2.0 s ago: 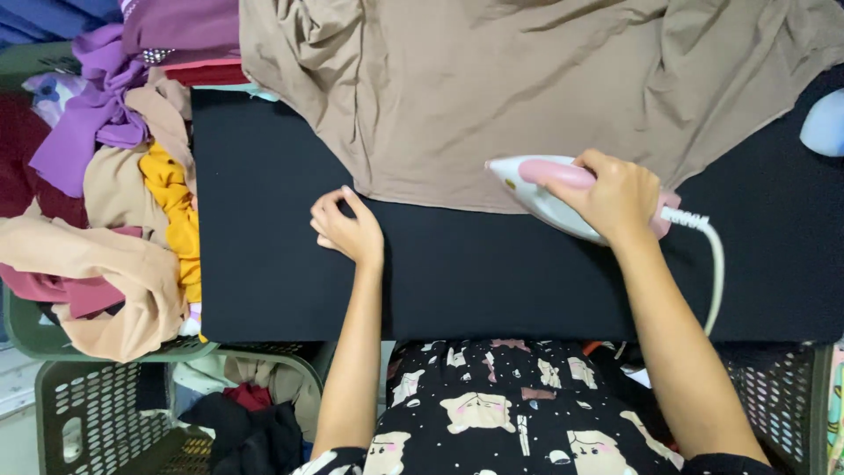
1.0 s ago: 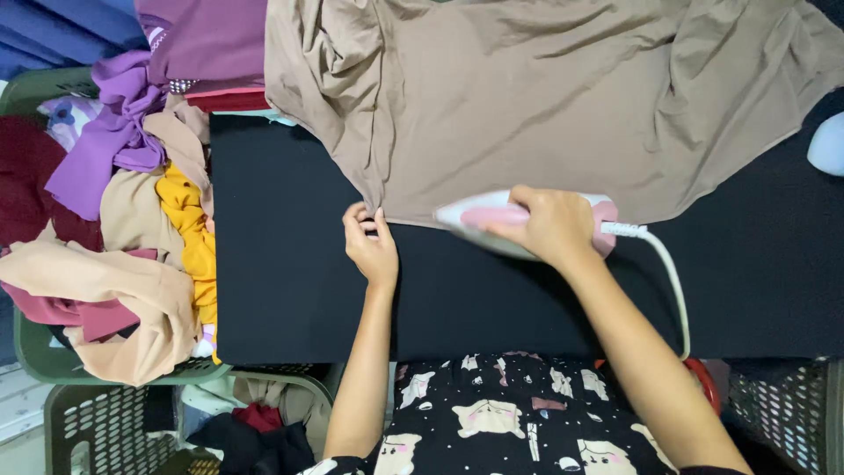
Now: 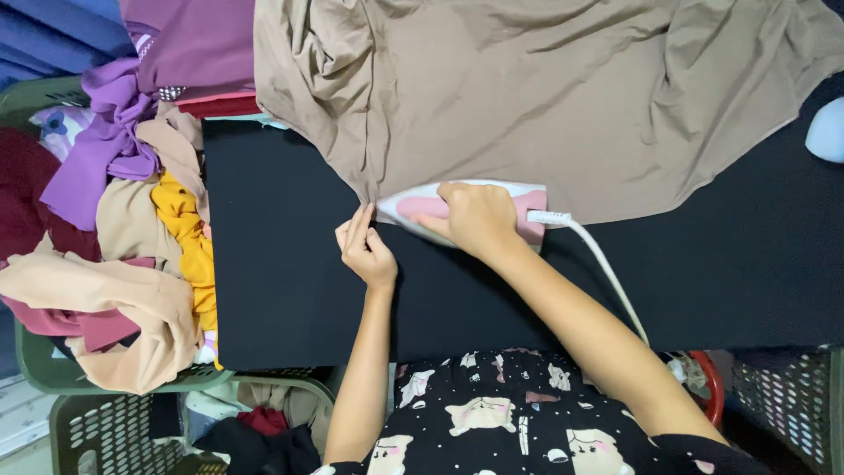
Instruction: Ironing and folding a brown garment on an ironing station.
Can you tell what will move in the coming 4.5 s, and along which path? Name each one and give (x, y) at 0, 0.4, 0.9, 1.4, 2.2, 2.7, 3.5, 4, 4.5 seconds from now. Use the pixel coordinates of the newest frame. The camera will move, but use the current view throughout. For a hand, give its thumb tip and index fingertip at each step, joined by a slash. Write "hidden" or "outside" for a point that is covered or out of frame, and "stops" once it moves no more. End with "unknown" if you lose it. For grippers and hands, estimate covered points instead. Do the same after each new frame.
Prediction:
pink and white iron: (464, 215) (466, 218) (483, 220) (498, 241) (593, 239) (636, 232) (559, 241) (463, 238) (603, 240)
left hand: (369, 230)/(371, 206) (352, 231)/(366, 204) (355, 230)/(366, 204) (358, 221)/(369, 205) (397, 219)/(369, 206) (396, 219)/(369, 206) (364, 217)/(364, 207) (345, 232)/(361, 207) (375, 216)/(362, 209)
right hand: (415, 222)/(451, 209) (412, 237)/(447, 216) (426, 221)/(460, 207) (443, 243)/(476, 223) (522, 219)/(548, 196) (591, 203)/(617, 193) (490, 228)/(518, 209) (419, 233)/(453, 218) (561, 207)/(592, 191)

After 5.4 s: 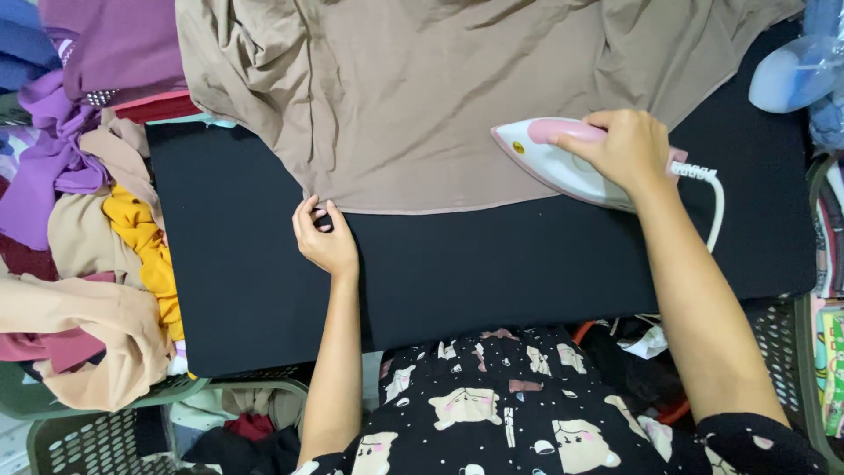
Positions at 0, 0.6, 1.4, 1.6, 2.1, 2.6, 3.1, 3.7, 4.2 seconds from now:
pink and white iron: (585, 162) (595, 195) (735, 194) (735, 194) (735, 194) (735, 194) (735, 194) (735, 194) (729, 167)
brown garment: (468, 90) (468, 90) (518, 76) (517, 72) (516, 63) outside (482, 56) (487, 57) (478, 53)
left hand: (328, 203)/(317, 197) (318, 207)/(318, 193) (457, 179)/(450, 186) (468, 186)/(461, 170) (293, 121)/(307, 96) outside (277, 185)/(295, 187) (317, 195)/(287, 185) (497, 212)/(493, 173)
right hand: (555, 145)/(584, 132) (561, 190)/(589, 174) (491, 210)/(459, 228) (525, 154)/(489, 145) (706, 139)/(683, 114) outside (615, 115)/(621, 111) (601, 157)/(635, 138) (733, 155)/(778, 139)

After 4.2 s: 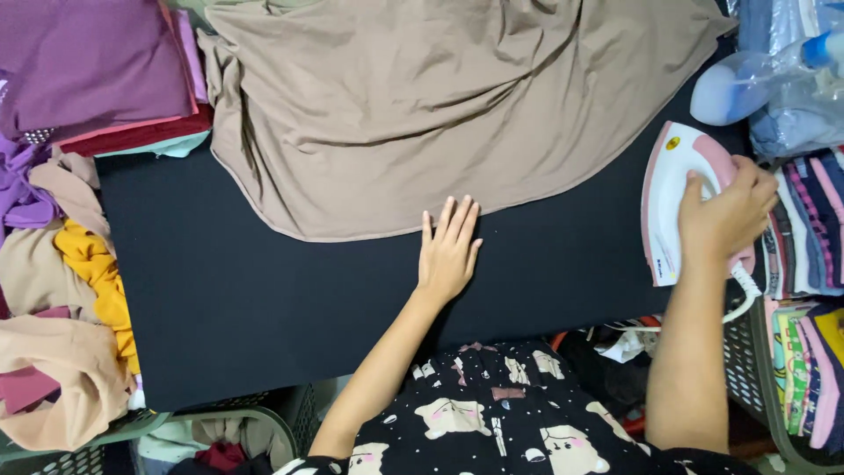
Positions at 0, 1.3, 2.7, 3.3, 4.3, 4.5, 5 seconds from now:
pink and white iron: (695, 207) (546, 212) (472, 226) (432, 234) (403, 238) (400, 236) (418, 232)
left hand: (480, 241)/(473, 204) (444, 266)/(421, 231) (320, 229)/(312, 240) (306, 232)/(307, 236) (308, 232)/(311, 234) stops
right hand: (695, 179)/(733, 164) (520, 221)/(547, 195) (453, 231)/(483, 208) (418, 242)/(420, 214) (374, 253)/(378, 223) (367, 252)/(371, 222) (388, 251)/(393, 223)

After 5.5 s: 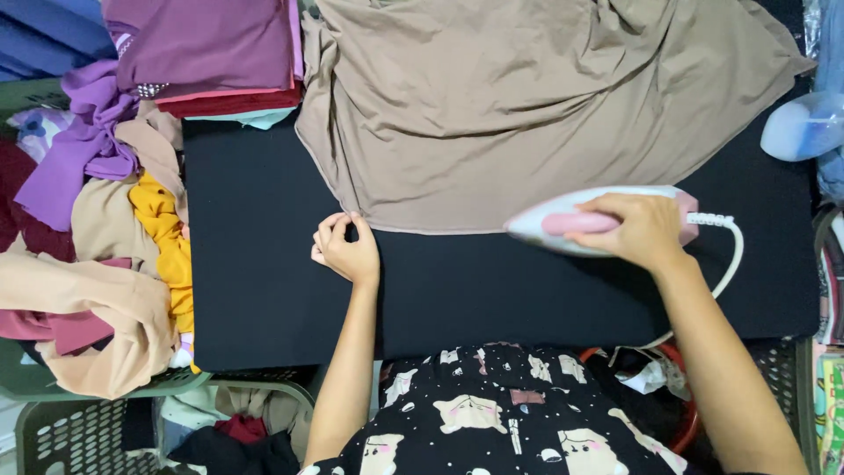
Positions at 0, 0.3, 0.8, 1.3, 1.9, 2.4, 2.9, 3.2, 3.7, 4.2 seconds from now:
pink and white iron: (607, 220) (575, 226) (524, 231) (471, 235) (550, 229) (662, 242) (742, 250) (778, 249) stops
brown garment: (534, 106) (534, 106) (534, 106) (534, 106) (534, 106) (534, 106) (530, 111) (556, 96) (565, 96) (566, 100)
left hand: (357, 215)/(355, 219) (354, 214)/(354, 218) (350, 216)/(351, 221) (350, 217)/(351, 221) (357, 216)/(350, 219) (360, 211)/(349, 219) (356, 205)/(365, 203) (439, 179)/(451, 189) (433, 187)/(442, 177) (356, 167)/(370, 155)
right hand: (572, 230)/(586, 204) (540, 241)/(552, 214) (482, 240)/(496, 217) (424, 245)/(440, 219) (511, 232)/(530, 205) (630, 224)/(656, 210) (732, 208)/(769, 201) (545, 223)/(516, 226) (504, 237)/(502, 227) (638, 172)/(633, 165)

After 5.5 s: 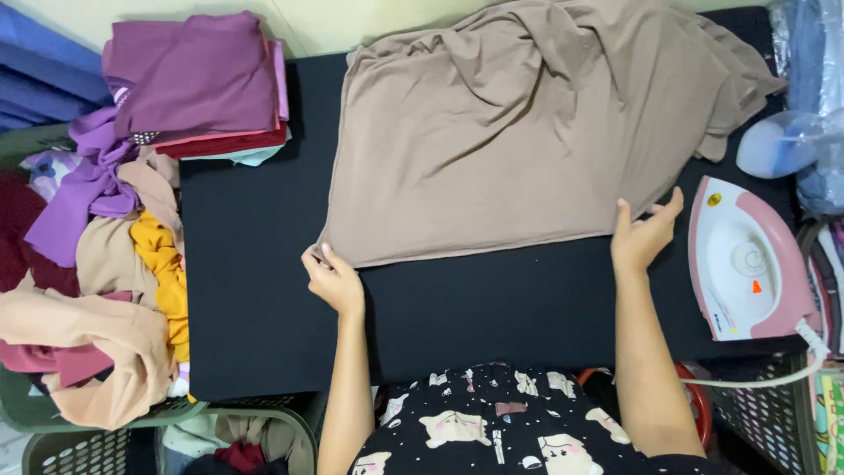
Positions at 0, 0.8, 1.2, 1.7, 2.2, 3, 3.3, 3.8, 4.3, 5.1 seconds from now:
pink and white iron: (748, 261) (747, 269) (680, 259) (628, 259) (589, 250) (534, 235) (519, 235) (483, 235) (443, 237) (404, 239)
left hand: (322, 245)/(320, 247) (543, 271)/(546, 236) (569, 274)/(570, 235) (514, 286)/(506, 247) (482, 278)/(457, 251) (393, 256)/(375, 253) (346, 246)/(331, 252) (333, 243)/(333, 251) (333, 243)/(330, 248) (312, 250)/(323, 238)
right hand: (622, 203)/(678, 189) (771, 245)/(778, 257) (691, 242)/(714, 248) (610, 243)/(631, 233) (561, 245)/(583, 233) (505, 235)/(528, 223) (492, 234)/(514, 219) (457, 232)/(478, 221) (412, 247)/(436, 231) (367, 247)/(396, 231)

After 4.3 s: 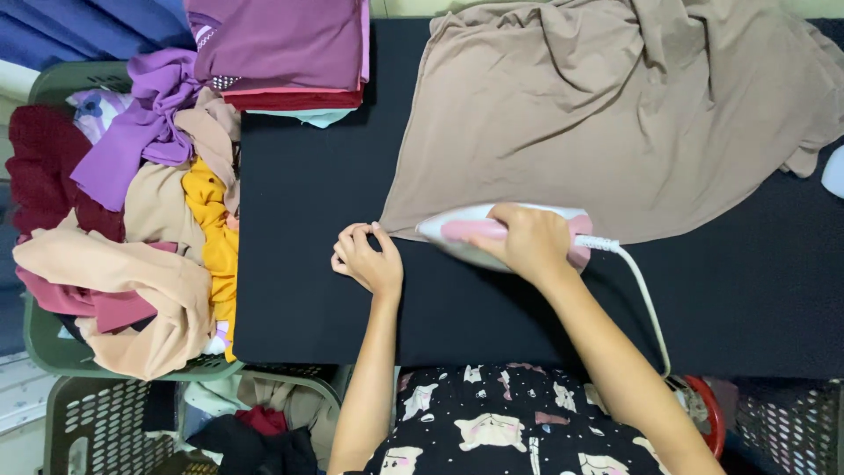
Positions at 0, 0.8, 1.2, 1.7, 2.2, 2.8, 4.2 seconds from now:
pink and white iron: (508, 237) (464, 234) (461, 234) (479, 238) (590, 241) (660, 269) outside
brown garment: (609, 119) (609, 119) (609, 119) (609, 119) (609, 119) (609, 119) (601, 140)
left hand: (377, 226)/(373, 231) (358, 232)/(368, 221) (349, 239)/(358, 222) (352, 237)/(361, 224) (395, 230)/(370, 226) (513, 257)/(511, 246) (523, 272)/(516, 242)
right hand: (467, 243)/(493, 228) (420, 236)/(450, 224) (413, 245)/(440, 229) (431, 254)/(461, 237) (552, 244)/(574, 226) (635, 249)/(656, 241) (618, 233)/(608, 219)

